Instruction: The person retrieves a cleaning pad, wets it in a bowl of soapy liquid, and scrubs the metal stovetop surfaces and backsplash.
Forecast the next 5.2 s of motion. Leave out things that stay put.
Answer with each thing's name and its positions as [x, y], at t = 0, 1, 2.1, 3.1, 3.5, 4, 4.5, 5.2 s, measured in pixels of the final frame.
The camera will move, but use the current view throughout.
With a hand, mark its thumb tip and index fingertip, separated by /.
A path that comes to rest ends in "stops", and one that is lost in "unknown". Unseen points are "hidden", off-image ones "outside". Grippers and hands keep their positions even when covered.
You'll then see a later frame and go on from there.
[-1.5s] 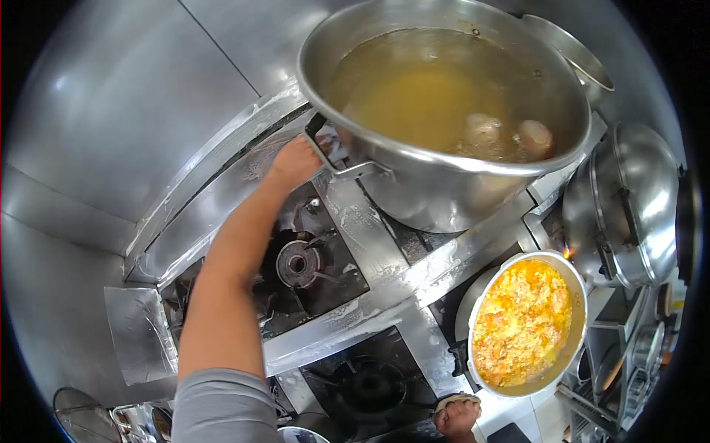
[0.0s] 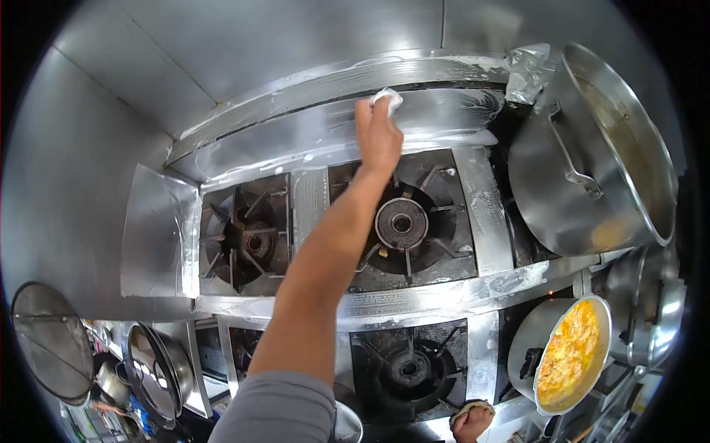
soapy green scouring pad: [387, 100] [287, 122] [335, 105] [397, 92] [250, 143] [374, 126] [463, 143] [357, 149]
left hand: [368, 116]/[369, 100] [298, 129]/[292, 120] [339, 108]/[330, 102] [394, 101]/[384, 89] [270, 140]/[262, 133] [378, 136]/[370, 128] [443, 153]/[451, 144] [359, 155]/[370, 149]

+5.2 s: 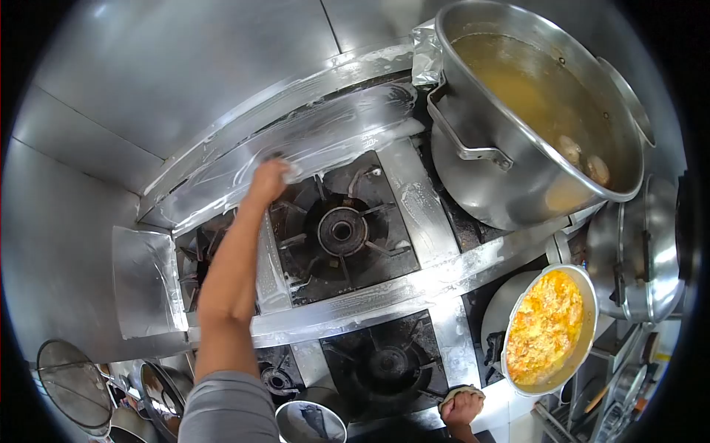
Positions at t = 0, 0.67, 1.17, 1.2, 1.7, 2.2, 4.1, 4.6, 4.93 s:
soapy green scouring pad: [288, 172] [171, 207] [166, 216] [167, 215] [174, 218] [254, 115] hidden hidden hidden
left hand: [292, 177]/[300, 168] [186, 208]/[181, 201] [178, 202]/[178, 199] [171, 204]/[171, 201] [182, 201]/[176, 202] [268, 119]/[256, 98] unknown

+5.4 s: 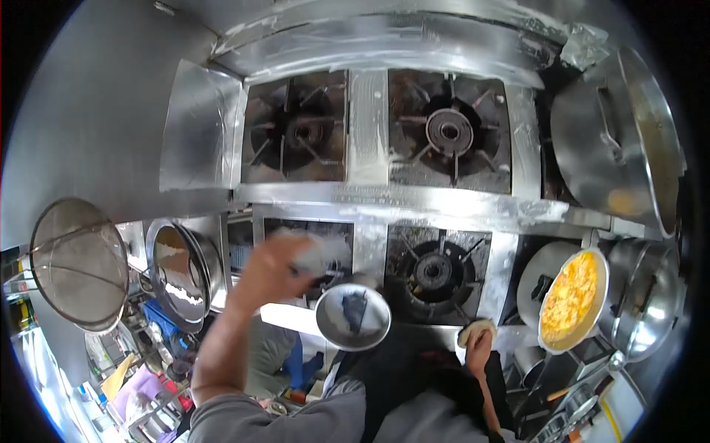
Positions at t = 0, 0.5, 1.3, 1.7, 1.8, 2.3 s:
soapy green scouring pad: [305, 254] [363, 307] outside outside outside outside
beige cloth: [476, 331] [477, 332] [490, 324] stops
left hand: [309, 269]/[313, 241] [360, 319]/[360, 297] outside outside outside outside
right hand: [473, 333]/[479, 338] [472, 333]/[479, 337] [480, 328]/[487, 326] [486, 323]/[489, 322] stops

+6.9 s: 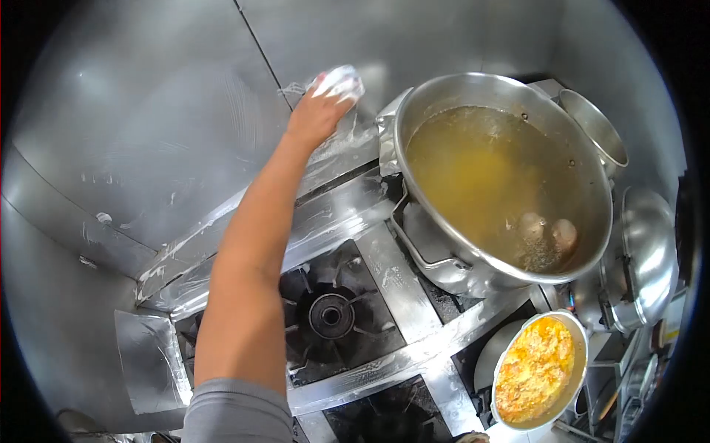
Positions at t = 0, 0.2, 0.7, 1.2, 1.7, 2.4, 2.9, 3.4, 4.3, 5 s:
soapy green scouring pad: [341, 84] [345, 128] [331, 160] [179, 247] [152, 272] outside outside [210, 339] [314, 217] [280, 260]
beige cloth: [473, 437] [473, 437] outside [467, 441] outside outside outside outside stops
left hand: [351, 113]/[363, 102] [337, 147]/[349, 138] [334, 178]/[330, 159] [192, 253]/[191, 241] [160, 275]/[157, 264] outside outside [207, 340]/[204, 331] [314, 230]/[300, 221] [288, 278]/[280, 260]
right hand: outside/[464, 442] outside/[465, 442] outside outside outside outside outside outside stops

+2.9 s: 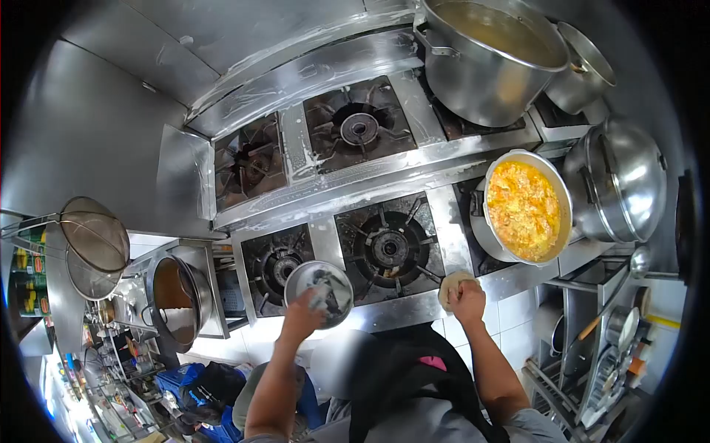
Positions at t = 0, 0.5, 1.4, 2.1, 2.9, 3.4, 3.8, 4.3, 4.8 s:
soapy green scouring pad: [319, 296] [257, 127] [360, 53] [333, 67] [322, 288] [305, 304] [333, 292] [317, 297] [301, 310]
left hand: [322, 307]/[317, 288] [255, 125]/[253, 121] [359, 61]/[350, 54] [337, 78]/[332, 68] [342, 300]/[325, 283] [299, 301]/[298, 290] [343, 309]/[336, 277] [316, 304]/[317, 284] [301, 310]/[303, 299]
right hand: [452, 289]/[462, 293] [447, 285]/[453, 286] [446, 287]/[451, 286] [447, 286]/[452, 285] [451, 288]/[454, 286] [449, 289]/[453, 286] [450, 288]/[453, 285] [350, 301]/[348, 283] [299, 320]/[299, 309]

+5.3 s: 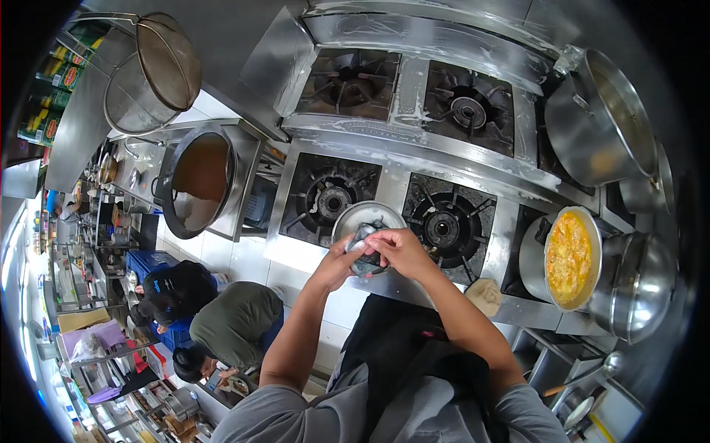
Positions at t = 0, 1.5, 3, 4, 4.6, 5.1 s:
soapy green scouring pad: [365, 250] [357, 268] [358, 243] [354, 233] [372, 246] [367, 236]
dark gray abrasive sheet: [373, 241] [374, 263] [377, 224] hidden hidden hidden
left hand: [363, 247]/[369, 238] [358, 255]/[365, 249] [341, 228]/[350, 225] [365, 244]/[349, 234] [381, 262]/[375, 239] [373, 249]/[365, 239]
right hand: [370, 244]/[366, 242] [365, 254]/[361, 249] [383, 214]/[386, 211] [391, 226]/[395, 216] [396, 225]/[388, 222] [475, 290]/[479, 293]

